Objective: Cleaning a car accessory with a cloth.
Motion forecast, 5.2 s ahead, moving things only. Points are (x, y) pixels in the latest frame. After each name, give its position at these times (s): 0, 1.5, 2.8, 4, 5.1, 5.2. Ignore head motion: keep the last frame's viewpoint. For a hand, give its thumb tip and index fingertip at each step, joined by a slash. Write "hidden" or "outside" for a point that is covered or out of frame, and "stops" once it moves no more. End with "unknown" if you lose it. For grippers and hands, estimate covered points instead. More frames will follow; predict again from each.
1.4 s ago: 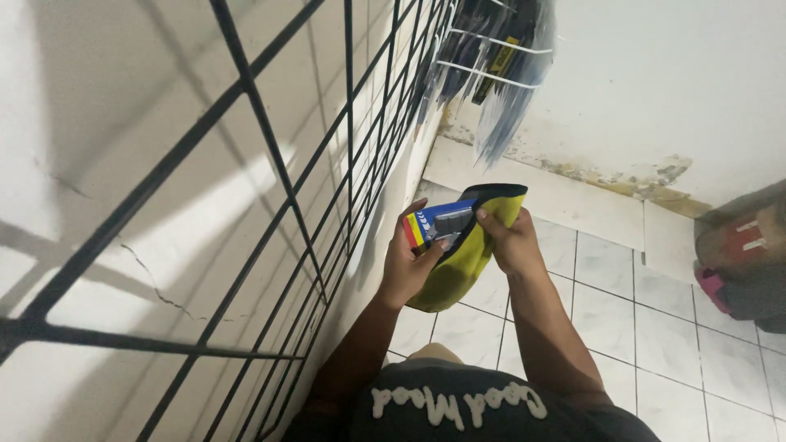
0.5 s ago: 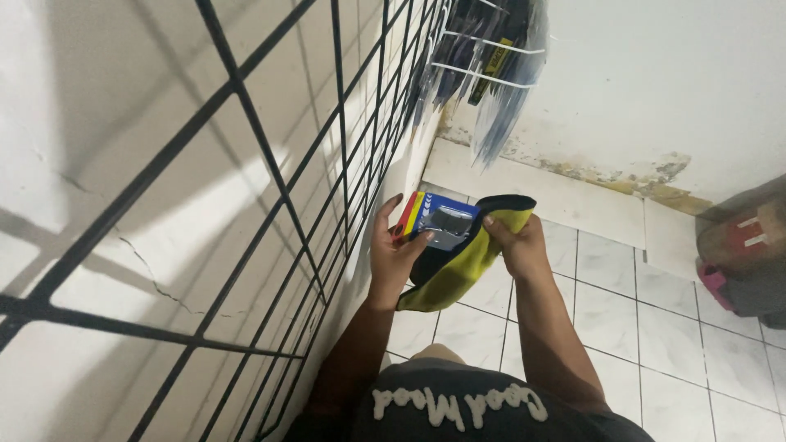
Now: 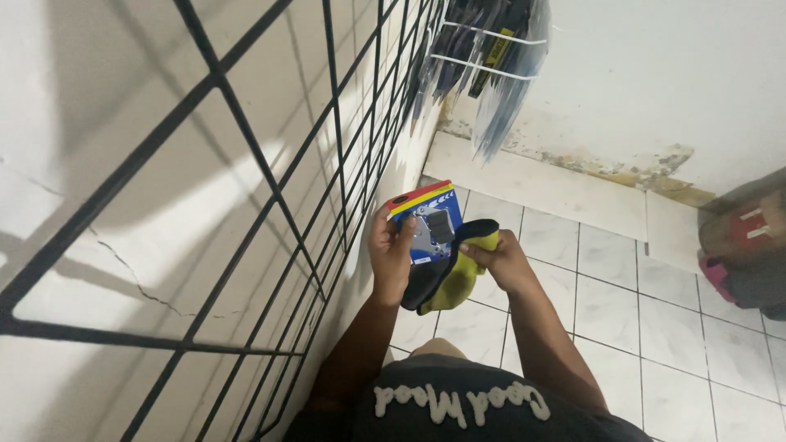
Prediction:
blue brake pad package: (427, 225) (440, 224) (442, 242) (447, 219) stops
left hand: (417, 219)/(400, 200) (442, 231)/(411, 188) (447, 249)/(446, 201) (453, 236)/(434, 217) stops
right hand: (458, 248)/(465, 249) (456, 235)/(462, 234) (466, 240)/(472, 239) (469, 222)/(481, 219) (484, 219)/(492, 219) (467, 223)/(478, 221)

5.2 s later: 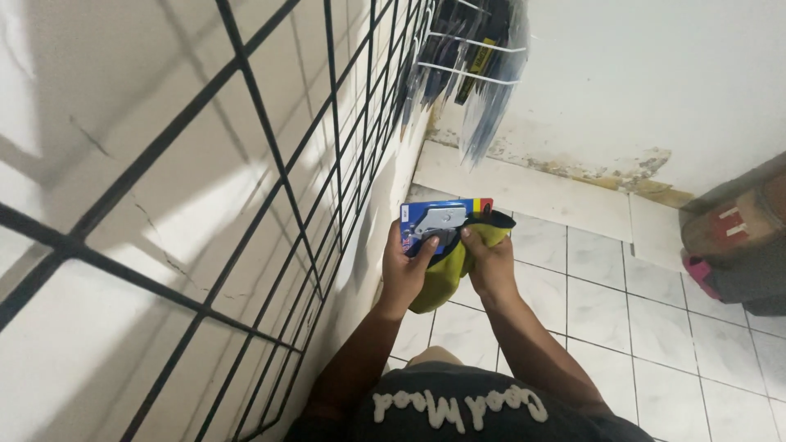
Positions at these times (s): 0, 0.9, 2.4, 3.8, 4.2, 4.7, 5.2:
blue brake pad package: (438, 222) (444, 233) (435, 230) (440, 239) (440, 234) (442, 239) (443, 243)
yellow and black cloth: (454, 260) (474, 258) (458, 261) (464, 255) (461, 264) (465, 258) (469, 256)
left hand: (442, 239)/(424, 218) (452, 245)/(434, 218) (439, 241)/(404, 186) (449, 253)/(430, 204) (445, 249)/(424, 199) (452, 255)/(433, 205) (447, 256)/(436, 208)
right hand: (458, 226)/(469, 224) (473, 229)/(482, 224) (465, 225)/(474, 221) (464, 222)/(475, 216) (466, 222)/(470, 223) (474, 216)/(473, 219) (466, 230)/(473, 226)

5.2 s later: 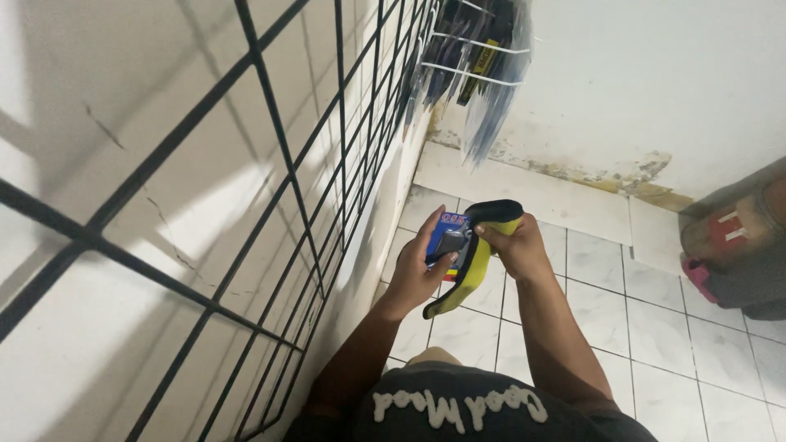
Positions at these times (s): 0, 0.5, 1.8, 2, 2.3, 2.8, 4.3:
blue brake pad package: (450, 242) (450, 250) (438, 242) (439, 246) (440, 241) (442, 238) (435, 222)
yellow and black cloth: (475, 255) (473, 274) (455, 266) (459, 262) (457, 268) (463, 257) (448, 267)
left hand: (454, 256)/(443, 207) (455, 265)/(460, 218) (446, 255)/(430, 197) (446, 260)/(436, 203) (447, 259)/(431, 199) (449, 254)/(429, 200) (431, 232)/(398, 190)
right hand: (472, 230)/(480, 226) (466, 244)/(468, 231) (466, 244)/(450, 218) (463, 239)/(452, 222) (462, 230)/(460, 222) (461, 235)/(467, 222) (450, 245)/(453, 246)

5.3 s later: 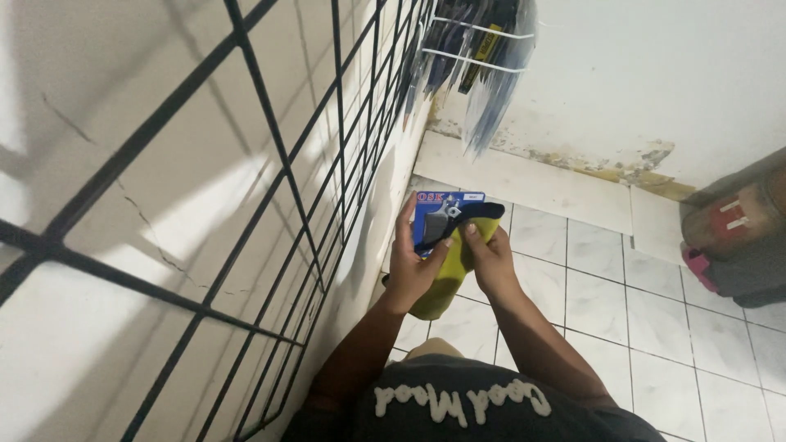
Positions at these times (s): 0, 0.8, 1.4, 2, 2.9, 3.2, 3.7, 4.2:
yellow and black cloth: (452, 258) (456, 264) (467, 251) (454, 261) (461, 261) (460, 264) (452, 263) (450, 250)
left hand: (450, 242)/(411, 192) (460, 249)/(439, 206) (460, 253)/(444, 204) (455, 250)/(431, 197) (464, 250)/(432, 208) (463, 251)/(441, 211) (451, 242)/(441, 215) (440, 247)/(433, 192)
right hand: (467, 226)/(459, 225) (459, 237)/(464, 224) (465, 230)/(477, 199) (463, 238)/(471, 218) (472, 229)/(472, 217) (458, 237)/(467, 223) (455, 226)/(464, 206) (441, 239)/(479, 174)

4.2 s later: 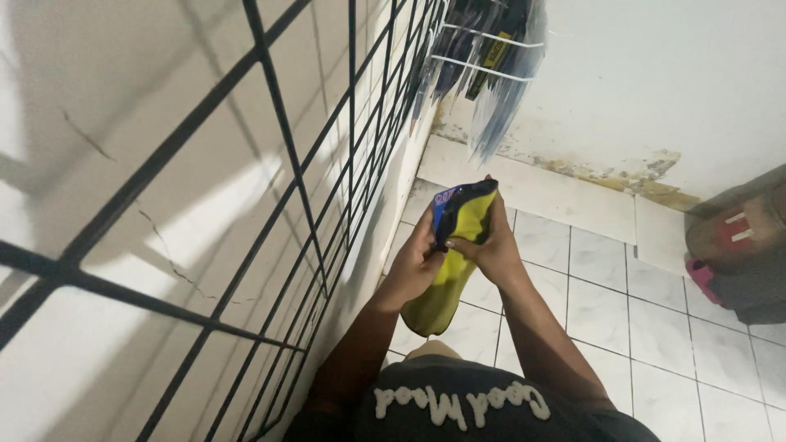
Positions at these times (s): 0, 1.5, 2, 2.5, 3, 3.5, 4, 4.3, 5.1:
blue brake pad package: (442, 211) (449, 205) (446, 206) (452, 209) (455, 214) (454, 226) (452, 218) (451, 217) (457, 232)
yellow and black cloth: (454, 255) (464, 251) (462, 252) (463, 254) (467, 259) (474, 257) (470, 255) (468, 259) (477, 257)
left hand: (444, 253)/(439, 197) (447, 252)/(433, 197) (445, 236)/(426, 192) (442, 237)/(415, 191) (449, 243)/(429, 199) (454, 248)/(445, 206) (448, 242)/(431, 203) (437, 236)/(417, 198) (451, 251)/(450, 214)
right hand: (446, 245)/(485, 180) (447, 245)/(482, 200) (454, 238)/(469, 216) (461, 234)/(469, 226) (474, 235)/(478, 226) (471, 228)/(487, 213) (461, 243)/(476, 222) (474, 244)/(479, 228) (489, 231)/(494, 216)

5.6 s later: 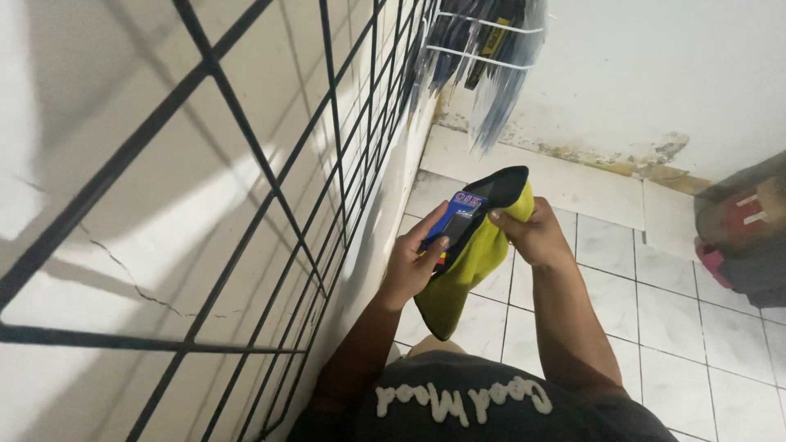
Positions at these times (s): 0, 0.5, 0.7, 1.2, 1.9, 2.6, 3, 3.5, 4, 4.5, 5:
blue brake pad package: (453, 223) (450, 243) (445, 238) (444, 236) (450, 232) (445, 240) (443, 235) (451, 228) (455, 224) (453, 218) (459, 222)
left hand: (447, 239)/(446, 202) (457, 248)/(466, 214) (453, 245)/(463, 208) (450, 246)/(445, 197) (449, 243)/(438, 193) (452, 248)/(444, 194) (449, 246)/(438, 190) (450, 240)/(429, 191) (445, 236)/(418, 186) (440, 233)/(404, 186) (458, 242)/(455, 214)
right hand: (490, 217)/(491, 213) (480, 231)/(487, 223) (485, 222)/(486, 221) (485, 211)/(483, 218) (483, 230)/(484, 220) (474, 227)/(482, 214) (481, 214)/(483, 213) (476, 225)/(484, 213) (496, 220)/(501, 216) (490, 218)/(498, 212) (500, 199)/(501, 203)

